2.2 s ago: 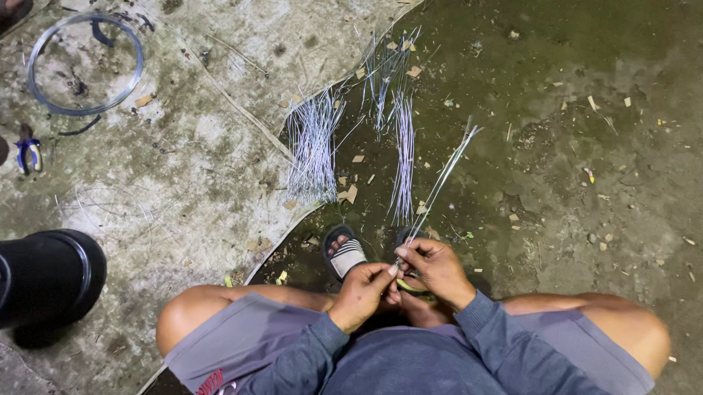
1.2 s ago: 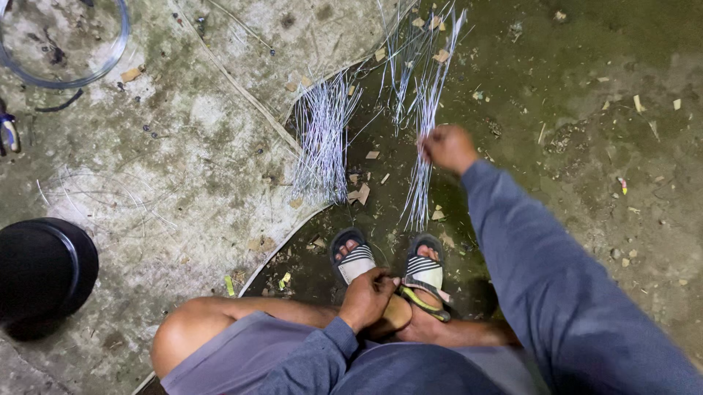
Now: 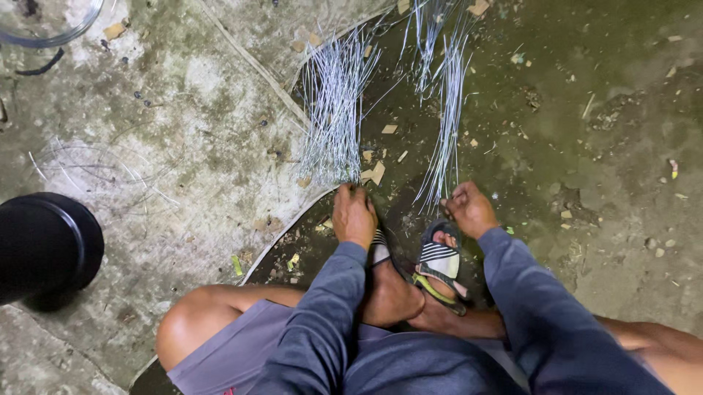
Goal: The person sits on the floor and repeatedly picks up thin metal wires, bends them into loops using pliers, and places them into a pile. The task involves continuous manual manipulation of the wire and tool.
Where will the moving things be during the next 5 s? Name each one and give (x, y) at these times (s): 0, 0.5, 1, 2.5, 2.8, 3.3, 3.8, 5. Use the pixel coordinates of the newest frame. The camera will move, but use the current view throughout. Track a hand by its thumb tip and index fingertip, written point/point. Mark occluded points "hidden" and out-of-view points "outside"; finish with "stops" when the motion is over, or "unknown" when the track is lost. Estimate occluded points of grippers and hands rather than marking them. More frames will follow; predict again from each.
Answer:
thin metal wires: hidden hidden (436, 262) (528, 271) (525, 257) (515, 234) (536, 205) (532, 196)
left hand: (368, 204)/(363, 193) (371, 207)/(372, 202) (414, 270)/(418, 249) (507, 307)/(506, 289) (502, 286)/(510, 293) (490, 266)/(511, 273) (491, 256)/(512, 268) (485, 261)/(503, 272)
right hand: (444, 203)/(453, 197) (447, 252)/(438, 241) (454, 269)/(451, 257) (553, 248)/(539, 242) (545, 244)/(532, 236) (550, 203)/(535, 200) (639, 100)/(625, 109) (677, 63)/(665, 83)

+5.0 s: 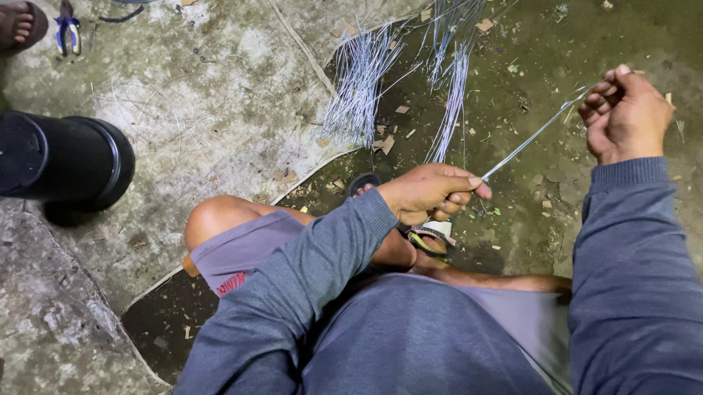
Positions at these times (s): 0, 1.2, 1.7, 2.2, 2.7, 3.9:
thin metal wires: (516, 150) (510, 150) (511, 148) (507, 160) (515, 163) (502, 172)
left hand: (474, 183)/(487, 198) (429, 196)/(429, 204) (505, 158)/(506, 143) (502, 170)/(509, 158) (488, 169)/(491, 160) (485, 173)/(491, 166)
right hand: (624, 69)/(615, 81) (554, 122)/(545, 128) (509, 150)/(501, 153) (501, 168)/(492, 173) (546, 172)/(555, 164) (492, 221)/(484, 205)

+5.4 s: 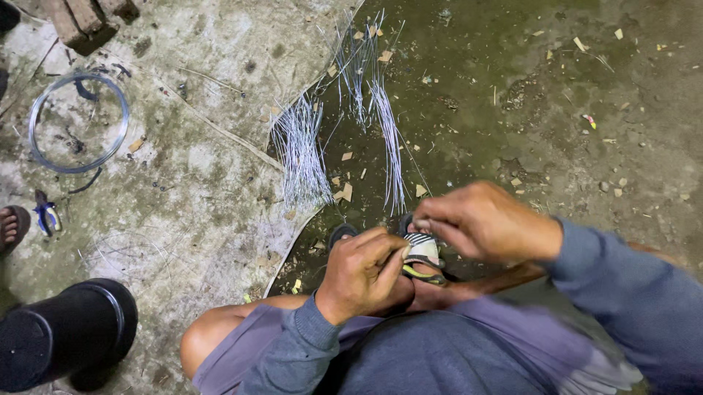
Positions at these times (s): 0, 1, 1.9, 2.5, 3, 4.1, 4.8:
thin metal wires: (410, 239) (411, 243) (404, 233) (406, 238) (386, 231) (391, 255) (390, 255)
yellow-green handled pliers: (423, 271) (423, 271) (423, 271) (423, 271) hidden (428, 263) (430, 258)
left hand: (401, 251)/(403, 244) (401, 252)/(402, 248) (393, 252)/(394, 247) (393, 245)/(393, 236) (375, 241)/(374, 236) (374, 262)/(377, 267) (375, 258)/(382, 262)
right hand: (436, 233)/(429, 228) (420, 232)/(415, 241) (420, 234)/(428, 230) (412, 231)/(409, 225) (413, 273)/(412, 263) (425, 293)/(411, 287) (421, 286)/(404, 268)

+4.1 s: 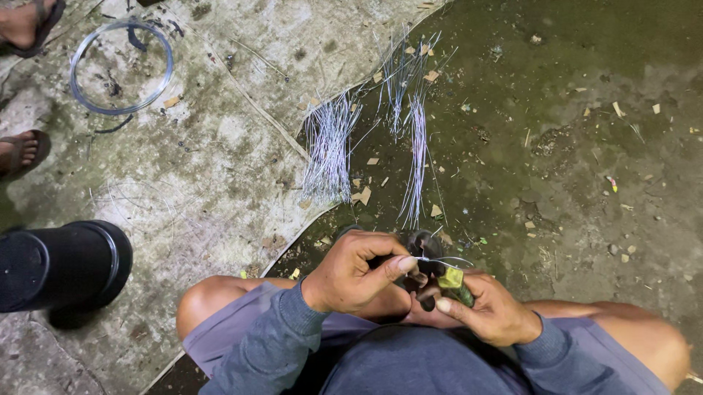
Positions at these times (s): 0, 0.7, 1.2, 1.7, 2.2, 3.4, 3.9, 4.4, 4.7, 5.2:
thin metal wires: (426, 259) (422, 259) (405, 223) (404, 234) (400, 220) (397, 220) (407, 218) (413, 217) (420, 203) (428, 199)
yellow-green handled pliers: (444, 278) (445, 274) (445, 249) (439, 241) (431, 244) (448, 265) stops
left hand: (409, 262)/(408, 268) (408, 259)/(411, 265) (402, 230)/(402, 217) (401, 241)/(401, 236) (401, 232)/(400, 226) (390, 230)/(387, 219) (394, 236)/(393, 227) (395, 234)/(395, 227) stops
right hand: (441, 305)/(427, 296) (439, 298)/(425, 276) (454, 262)/(444, 238) (464, 266)/(465, 247) (431, 268)/(423, 242) (448, 294)/(437, 280) (441, 291)/(437, 275) stops

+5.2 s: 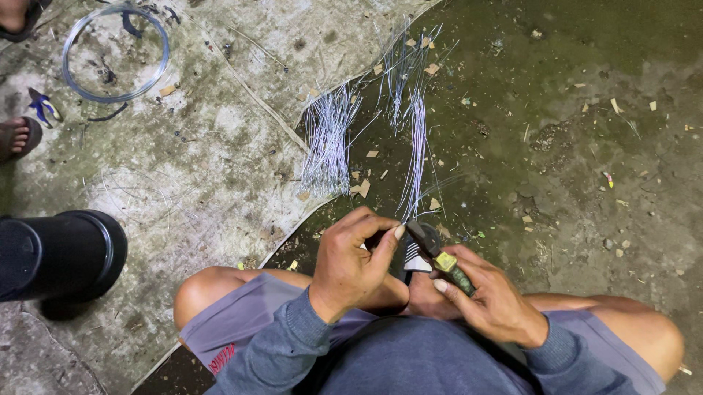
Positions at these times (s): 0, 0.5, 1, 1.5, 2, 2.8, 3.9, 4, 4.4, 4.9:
thin metal wires: (428, 192) (437, 198) (475, 200) (488, 200) (513, 205) (492, 170) (512, 188) (519, 197) (546, 191) (524, 248)
yellow-green handled pliers: (443, 260) (444, 264) (443, 264) (440, 264) (442, 265) (411, 278) (419, 282) stops
left hand: (397, 231)/(397, 226) (399, 234)/(400, 231) (401, 235)/(407, 236) (400, 234)/(406, 238) (397, 234)/(405, 240) (402, 235)/(408, 228) (396, 239)/(405, 236) (398, 243)/(409, 241) (405, 248)/(411, 255) (408, 254)/(420, 263)
right hand: (438, 286)/(435, 269) (441, 289)/(435, 269) (437, 292)/(429, 280) (433, 288)/(431, 279) (433, 286)/(432, 271) (416, 291)/(420, 270) (431, 248)/(424, 227) (430, 241)/(419, 229) (421, 239)/(418, 242) (428, 237)/(418, 240)

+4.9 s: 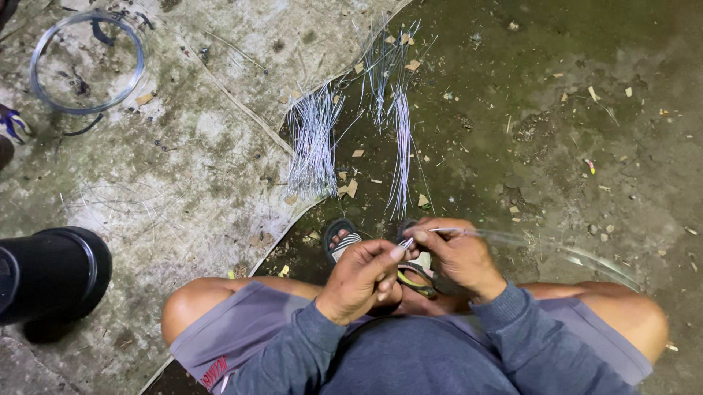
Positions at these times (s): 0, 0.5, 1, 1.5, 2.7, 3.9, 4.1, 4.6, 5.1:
thin metal wires: (511, 240) (484, 202) (420, 192) (403, 124) hidden hidden hidden hidden hidden
thin metal wire: (424, 176) (424, 176) (424, 176) (424, 176) (424, 176) (415, 168) (420, 196) (380, 223) (359, 225)
left hand: (397, 252)/(409, 261) (406, 277)/(413, 284) (392, 252)/(389, 249) (380, 245)/(372, 238) (297, 202)/(290, 194) (277, 220)/(272, 219) (268, 228)/(259, 223) (308, 203)/(306, 194) (353, 214)/(357, 193)
right hand: (416, 234)/(407, 237) (421, 250)/(424, 268) (397, 224)/(396, 228) (398, 144)/(399, 154) (427, 227)/(434, 229) (434, 220)/(429, 218) (430, 215)/(424, 209) (391, 232)/(388, 220) (374, 227)/(370, 214)

